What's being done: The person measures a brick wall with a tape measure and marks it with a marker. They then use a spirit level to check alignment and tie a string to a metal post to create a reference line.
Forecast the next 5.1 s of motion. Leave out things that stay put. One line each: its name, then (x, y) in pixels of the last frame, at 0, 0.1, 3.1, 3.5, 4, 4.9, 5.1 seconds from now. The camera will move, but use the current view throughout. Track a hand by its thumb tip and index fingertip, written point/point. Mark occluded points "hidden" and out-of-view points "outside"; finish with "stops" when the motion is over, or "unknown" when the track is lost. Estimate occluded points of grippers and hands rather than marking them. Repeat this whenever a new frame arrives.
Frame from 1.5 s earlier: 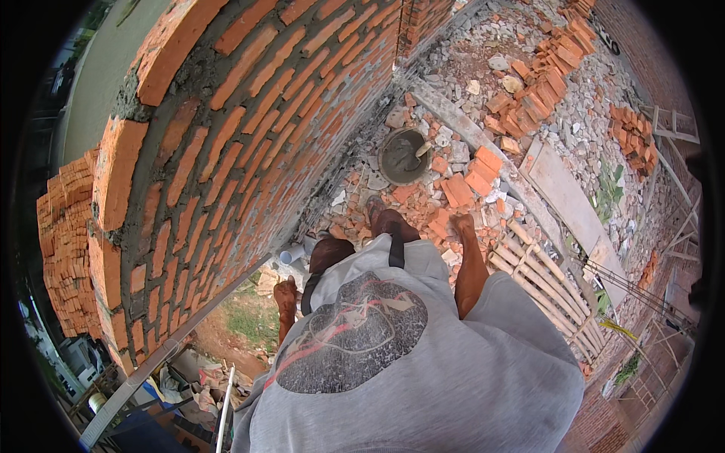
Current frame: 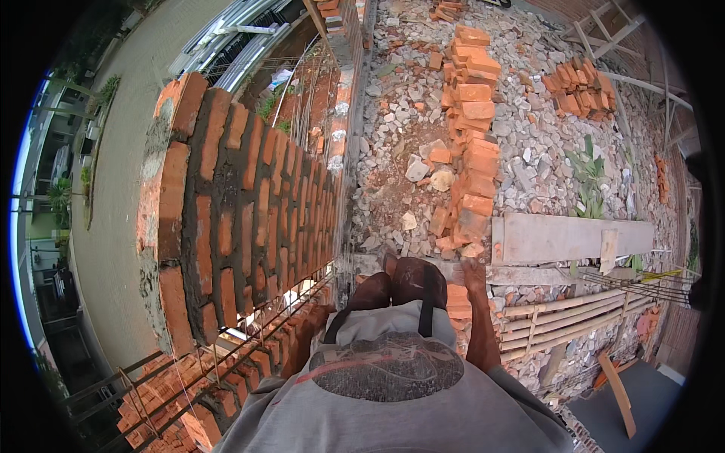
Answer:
left hand: (333, 315)/(334, 312) (329, 288)/(331, 292) unknown

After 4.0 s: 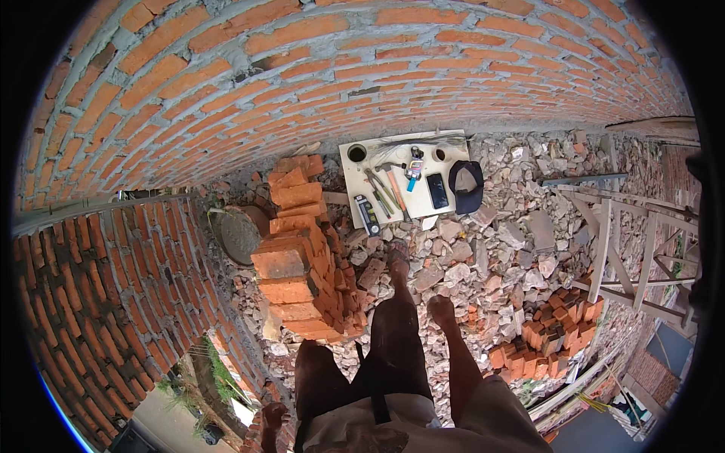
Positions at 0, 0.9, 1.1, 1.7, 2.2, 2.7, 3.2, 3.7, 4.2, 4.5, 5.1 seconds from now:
tape measure with built-in spirit level: (367, 215) (367, 215) (365, 210) (331, 321) (277, 388) (326, 387) (303, 404) (171, 436) (147, 449) (142, 448) (70, 396)
black marker with red band: (382, 203) (382, 203) (382, 203) (382, 203) (382, 203) (382, 203) (394, 229) (201, 409) (161, 411) (152, 404) (85, 376)
black marker cap: hidden (376, 195) (376, 195) (376, 195) (376, 195) (376, 195) (390, 219) (188, 408) (153, 410) (146, 405) (81, 350)
left hand: (282, 404)/(285, 408) (342, 419)/(331, 423) (338, 413)/(330, 412) (332, 354)/(330, 331) (276, 381)/(286, 372) (300, 386)/(324, 381) (286, 400)/(314, 399) (180, 415)/(192, 397) (146, 418)/(149, 410) (142, 416)/(143, 410) (72, 359)/(71, 351)
right hand: (428, 302)/(429, 303) (376, 218)/(385, 212) (363, 228)/(376, 213) (352, 328)/(345, 304) (342, 350)/(346, 344) (396, 228)/(399, 221) (396, 239)/(401, 243) (212, 413)/(217, 414) (162, 422)/(169, 418) (154, 418)/(162, 417) (77, 388)/(74, 372)

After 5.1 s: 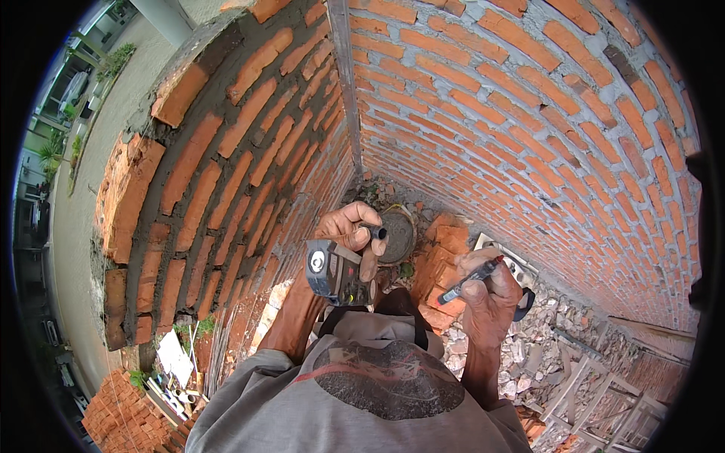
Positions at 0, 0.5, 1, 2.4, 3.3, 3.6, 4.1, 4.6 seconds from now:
tape measure with built-in spirit level: (338, 273) (356, 198) (370, 171) (438, 199) (415, 254) (419, 264) (431, 260) (441, 257)
black marker with red band: (470, 280) (455, 175) (442, 150) (465, 221) (461, 240) (461, 243) (469, 236) (472, 262)
black marker cap: (376, 232) (392, 169) (387, 137) hidden hidden hidden hidden (471, 288)
left hand: (365, 229)/(375, 222) (389, 162)/(407, 158) (387, 130)/(404, 130) (424, 248)/(451, 162) (407, 265)/(445, 220) (412, 284)/(443, 230) (428, 283)/(446, 237) (450, 279)/(448, 248)
right hand: (462, 285)/(466, 268) (461, 161)/(469, 151) (450, 127)/(454, 125) (426, 217)/(452, 170) (440, 247)/(443, 244) (441, 253)/(445, 252) (454, 242)/(459, 243) (461, 241)/(468, 233)

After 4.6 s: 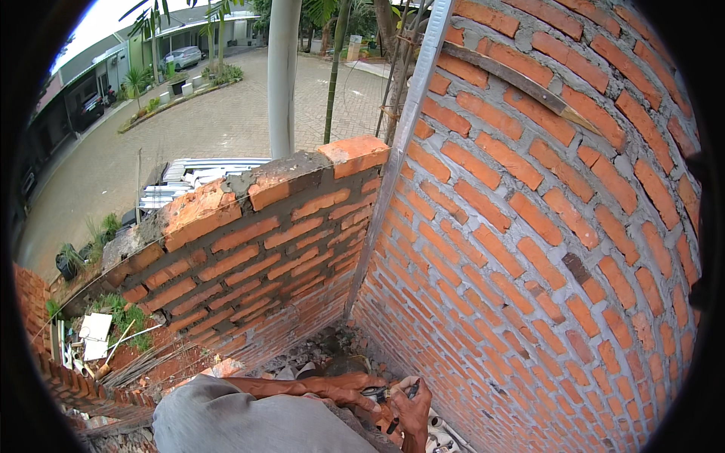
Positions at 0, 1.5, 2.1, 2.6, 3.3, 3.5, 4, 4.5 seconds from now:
tape measure with built-in spirit level: (376, 395) (415, 91) (422, 94) (417, 90) (417, 88) (417, 87) (425, 85) (427, 83)
black marker with red band: (401, 410) (446, 60) (431, 52) (419, 46) (431, 55) (434, 58) (442, 66) (442, 85)
black marker cap: (392, 427) (466, 90) hidden hidden hidden hidden (461, 105) hidden
left hand: (375, 412)/(386, 393) (408, 109)/(405, 101) (422, 106)/(416, 102) stops
right hand: (396, 389)/(405, 385) (417, 56)/(426, 53) (420, 67)/(429, 65) (420, 55)/(411, 40) (424, 45)/(426, 32) (421, 44)/(422, 32) (417, 59)/(429, 60) (432, 91)/(441, 91)

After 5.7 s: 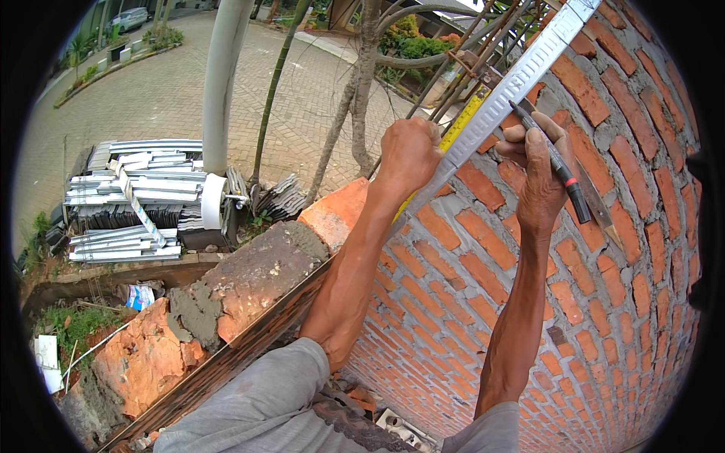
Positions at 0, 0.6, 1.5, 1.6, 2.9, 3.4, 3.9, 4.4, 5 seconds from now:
tape measure with built-in spirit level: (459, 125) (458, 126) (459, 128) (459, 128) (477, 415) (400, 439) (381, 450) (373, 440) outside
black marker with red band: (548, 153) (536, 135) (535, 135) (537, 137) (375, 384) (398, 429) (375, 435) (370, 422) (380, 426)
black marker cap: (579, 204) (564, 172) (564, 171) (566, 174) (376, 401) (405, 437) (376, 439) (367, 426) (384, 430)
left hand: (436, 150)/(432, 145) (437, 151)/(431, 146) (435, 154)/(430, 149) (435, 153)/(430, 149) (535, 289)/(531, 305) (412, 303)/(416, 299) (355, 425)/(351, 428) (345, 413)/(342, 403) (338, 445)/(334, 432)
right hand: (535, 133)/(530, 118) (517, 109)/(512, 103) (516, 110)/(512, 105) (519, 113)/(514, 106) (359, 380)/(366, 360) (388, 419)/(379, 409) (365, 428)/(360, 426) (364, 413)/(366, 411) (372, 408)/(366, 410)

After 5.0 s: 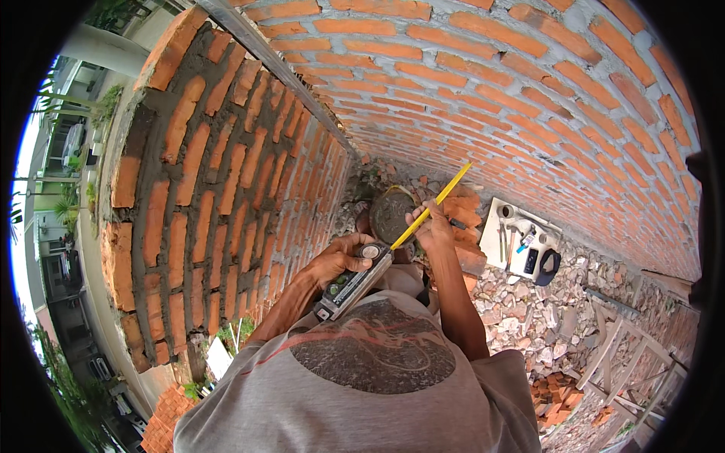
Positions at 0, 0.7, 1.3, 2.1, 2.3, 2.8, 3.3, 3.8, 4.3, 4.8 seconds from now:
tape measure with built-in spirit level: (353, 283) (418, 270) (460, 260) (455, 262) (455, 262) (455, 262) (455, 262) (455, 262) (455, 262) hidden
black marker with red band: (451, 221) (501, 300) (491, 330) (460, 204) (416, 187) (394, 201) (453, 213) (447, 193) (466, 162) (363, 15)
black marker cap: (458, 224) (504, 307) (497, 270) (471, 182) (417, 167) (401, 175) (404, 166) (419, 172) (438, 169) (363, 63)
left hand: (373, 263)/(376, 246) (424, 275)/(436, 261) (455, 268)/(472, 259) (409, 183)/(414, 170) (412, 166)/(423, 153) (397, 160)/(411, 152) (391, 151)/(402, 150) (407, 161)/(415, 159) (398, 155)/(400, 139) (166, 38)/(173, 32)
right hand: (431, 198)/(426, 204) (500, 278)/(496, 279) (491, 319)/(491, 318) (442, 208)/(442, 215) (395, 202)/(416, 214) (379, 218)/(407, 228) (443, 208)/(439, 188) (450, 187)/(438, 172) (483, 148)/(462, 150) (333, 10)/(337, 14)

